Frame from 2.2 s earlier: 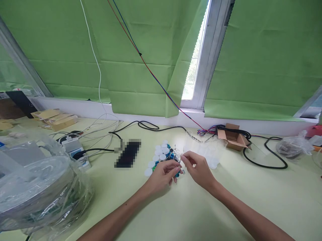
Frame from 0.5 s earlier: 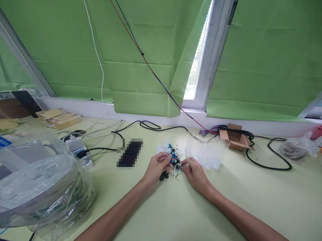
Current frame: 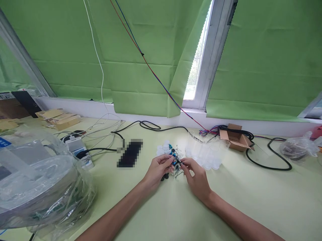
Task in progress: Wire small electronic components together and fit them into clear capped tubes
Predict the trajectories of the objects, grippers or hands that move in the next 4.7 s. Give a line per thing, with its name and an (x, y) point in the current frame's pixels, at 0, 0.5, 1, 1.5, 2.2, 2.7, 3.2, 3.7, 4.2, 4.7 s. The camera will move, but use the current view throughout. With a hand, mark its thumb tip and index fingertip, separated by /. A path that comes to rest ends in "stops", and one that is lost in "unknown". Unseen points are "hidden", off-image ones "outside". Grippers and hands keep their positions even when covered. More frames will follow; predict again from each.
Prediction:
right hand: (184, 166)/(180, 164) (179, 168)/(176, 166) (178, 170)/(176, 170) (179, 170)/(179, 166) (182, 168)/(180, 165) (182, 167)/(182, 164) (183, 166)/(182, 165) (186, 163)/(184, 167) (183, 166)/(183, 166) (181, 168)/(182, 166)

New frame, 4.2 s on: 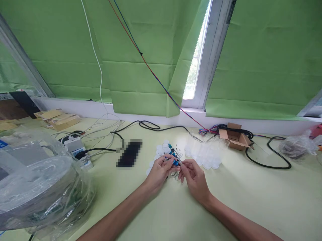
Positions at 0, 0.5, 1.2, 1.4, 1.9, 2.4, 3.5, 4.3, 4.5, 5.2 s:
right hand: (183, 166)/(182, 166) (181, 168)/(181, 165) (184, 164)/(182, 169) (184, 163)/(185, 173) (185, 163)/(183, 168) (182, 165)/(182, 169) (183, 163)/(184, 175) stops

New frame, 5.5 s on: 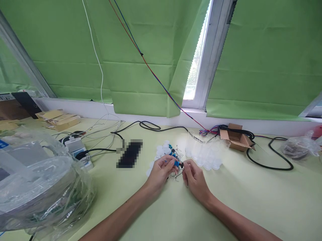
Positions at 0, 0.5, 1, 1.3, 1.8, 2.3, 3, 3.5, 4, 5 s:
right hand: (185, 163)/(183, 171) (182, 164)/(183, 174) (182, 165)/(182, 170) (181, 165)/(181, 172) (183, 164)/(182, 171) (183, 164)/(183, 176) (181, 166)/(180, 168) (185, 162)/(186, 177) (180, 166)/(180, 169) (180, 167)/(179, 171)

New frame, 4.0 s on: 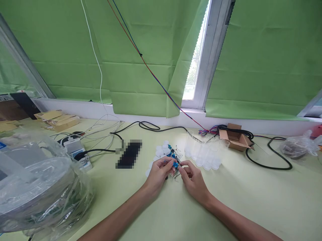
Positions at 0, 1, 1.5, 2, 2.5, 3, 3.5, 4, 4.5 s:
right hand: (179, 167)/(179, 169) (179, 167)/(178, 172) (184, 163)/(183, 176) (179, 167)/(179, 171) (181, 165)/(181, 171) (180, 166)/(181, 175) (180, 167)/(180, 169) (181, 165)/(182, 176) (179, 167)/(180, 166)

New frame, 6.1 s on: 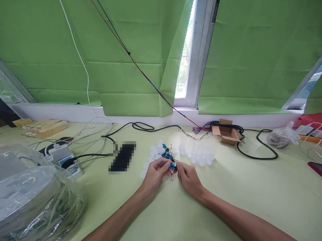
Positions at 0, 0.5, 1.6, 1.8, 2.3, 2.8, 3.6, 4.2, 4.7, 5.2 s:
right hand: (177, 162)/(178, 176) (174, 166)/(174, 167) (173, 167)/(173, 167) (174, 166)/(174, 170) (176, 163)/(175, 169) (173, 166)/(174, 167) (173, 167)/(173, 166) (176, 163)/(176, 176) (173, 166)/(173, 166) (176, 164)/(178, 176)

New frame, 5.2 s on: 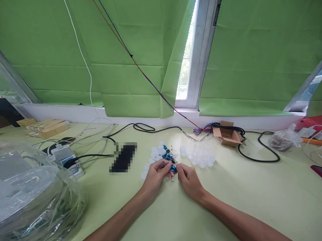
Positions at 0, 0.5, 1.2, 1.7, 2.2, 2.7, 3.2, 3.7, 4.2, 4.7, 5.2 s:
right hand: (177, 165)/(178, 178) (174, 167)/(174, 168) (178, 164)/(177, 176) (174, 168)/(174, 170) (177, 164)/(178, 177) (174, 167)/(174, 171) (178, 164)/(178, 176) (175, 167)/(174, 173) (177, 164)/(178, 176) (174, 167)/(175, 170) (175, 166)/(174, 171)

